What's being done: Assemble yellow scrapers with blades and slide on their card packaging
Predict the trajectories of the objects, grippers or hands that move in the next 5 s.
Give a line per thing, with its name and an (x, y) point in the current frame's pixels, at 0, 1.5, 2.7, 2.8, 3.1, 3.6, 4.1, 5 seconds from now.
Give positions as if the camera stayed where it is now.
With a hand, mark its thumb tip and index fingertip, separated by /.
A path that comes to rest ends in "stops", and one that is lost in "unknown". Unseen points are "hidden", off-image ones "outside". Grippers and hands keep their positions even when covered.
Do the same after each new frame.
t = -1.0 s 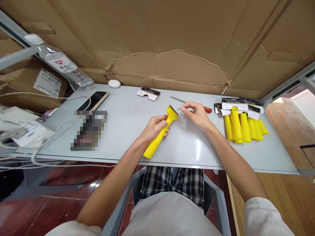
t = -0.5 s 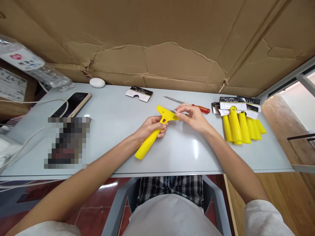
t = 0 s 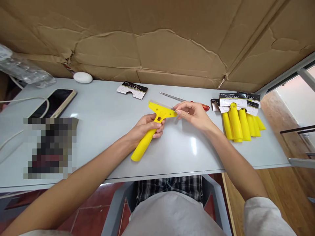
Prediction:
yellow scraper: (152, 132) (152, 134) (150, 134) (150, 134) (150, 136) (151, 137) (150, 139) (148, 133)
red-handled screwdriver: (185, 101) (185, 101) (185, 101) (185, 101) (185, 101) (185, 101) (185, 101) (199, 99)
small metal screw: (173, 109) (175, 114) hidden hidden hidden (173, 123) (174, 126) (166, 112)
left hand: (164, 126)/(162, 122) (167, 130)/(163, 129) (164, 128)/(162, 128) (164, 128)/(162, 127) (166, 132)/(163, 130) (166, 133)/(164, 132) (167, 136)/(163, 134) (162, 123)/(158, 121)
right hand: (175, 112)/(176, 113) (174, 115)/(176, 116) (170, 119)/(167, 110) (171, 119)/(167, 111) (172, 120)/(170, 115) (171, 117)/(171, 117) (175, 121)/(172, 120) (207, 103)/(204, 100)

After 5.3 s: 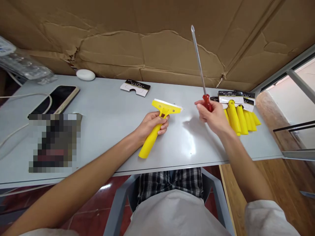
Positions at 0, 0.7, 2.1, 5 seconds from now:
red-handled screwdriver: (203, 80) (183, 88) (209, 124) hidden
small metal screw: (174, 110) (174, 117) (173, 114) (169, 110)
left hand: (169, 122)/(166, 119) (170, 128)/(166, 126) (170, 126)/(166, 123) (170, 122)/(164, 120)
right hand: (197, 104)/(197, 105) (180, 112)/(185, 115) (218, 129)/(216, 128) unknown

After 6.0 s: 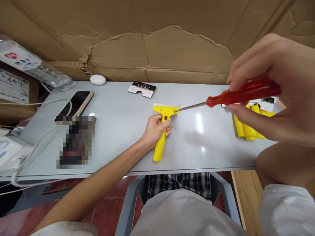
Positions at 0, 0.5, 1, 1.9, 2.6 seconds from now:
right hand: (231, 106)/(228, 98) (231, 110)/(227, 81) (234, 109)/(232, 99) (231, 100)/(227, 95) (232, 110)/(228, 106)

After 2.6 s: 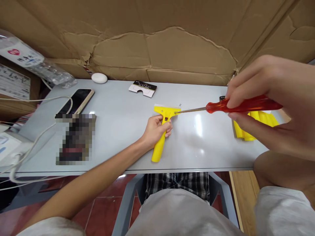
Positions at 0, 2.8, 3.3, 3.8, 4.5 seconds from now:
red-handled screwdriver: (217, 107) hidden (205, 108) (200, 106) (207, 128)
small metal screw: (175, 113) (174, 112) (172, 112) (165, 109) (170, 113)
left hand: (174, 126)/(170, 123) (174, 125)/(169, 123) (174, 124)/(168, 123) (169, 119)/(162, 120) (171, 122)/(164, 123)

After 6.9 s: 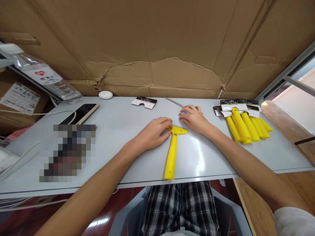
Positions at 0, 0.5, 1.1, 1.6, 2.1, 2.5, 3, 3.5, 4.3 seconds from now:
yellow scraper: (173, 149) (176, 150) (176, 149) (176, 150) (175, 150) (176, 151) (173, 148) (169, 128) (163, 129)
left hand: (169, 131)/(172, 132) (171, 131)/(173, 131) (171, 131)/(173, 131) (171, 130)/(173, 131) (171, 131)/(173, 130) (170, 131)/(173, 131) (177, 144)/(177, 133) (169, 128)/(174, 120) (172, 124)/(177, 117)
right hand: (183, 119)/(180, 120) (182, 122)/(181, 124) (181, 128)/(179, 131) (190, 125)/(183, 131) (188, 125)/(181, 131) (190, 125)/(181, 132) (194, 120)/(186, 123) (192, 119)/(185, 122) (186, 116)/(179, 111)

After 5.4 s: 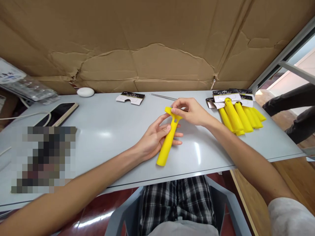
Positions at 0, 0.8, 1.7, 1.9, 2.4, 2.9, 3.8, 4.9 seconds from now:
yellow scraper: (169, 136) (168, 137) (167, 133) (167, 134) (166, 133) (167, 133) (165, 131) (164, 133)
red-handled screwdriver: (172, 98) (172, 98) (174, 98) (175, 100) (177, 96) (179, 101) (202, 76) (201, 86)
left hand: (173, 124)/(171, 113) (173, 123)/(172, 115) (170, 122)/(166, 113) (167, 122)/(165, 113) (167, 122)/(164, 113) (168, 122)/(165, 113) (166, 121)/(162, 113) (166, 123)/(162, 115)
right hand: (169, 111)/(172, 113) (166, 114)/(171, 113) (177, 99)/(177, 102) (185, 104)/(185, 99) (191, 100)/(186, 96) (187, 106)/(186, 102) (217, 75)/(225, 63) (212, 72)/(220, 67)

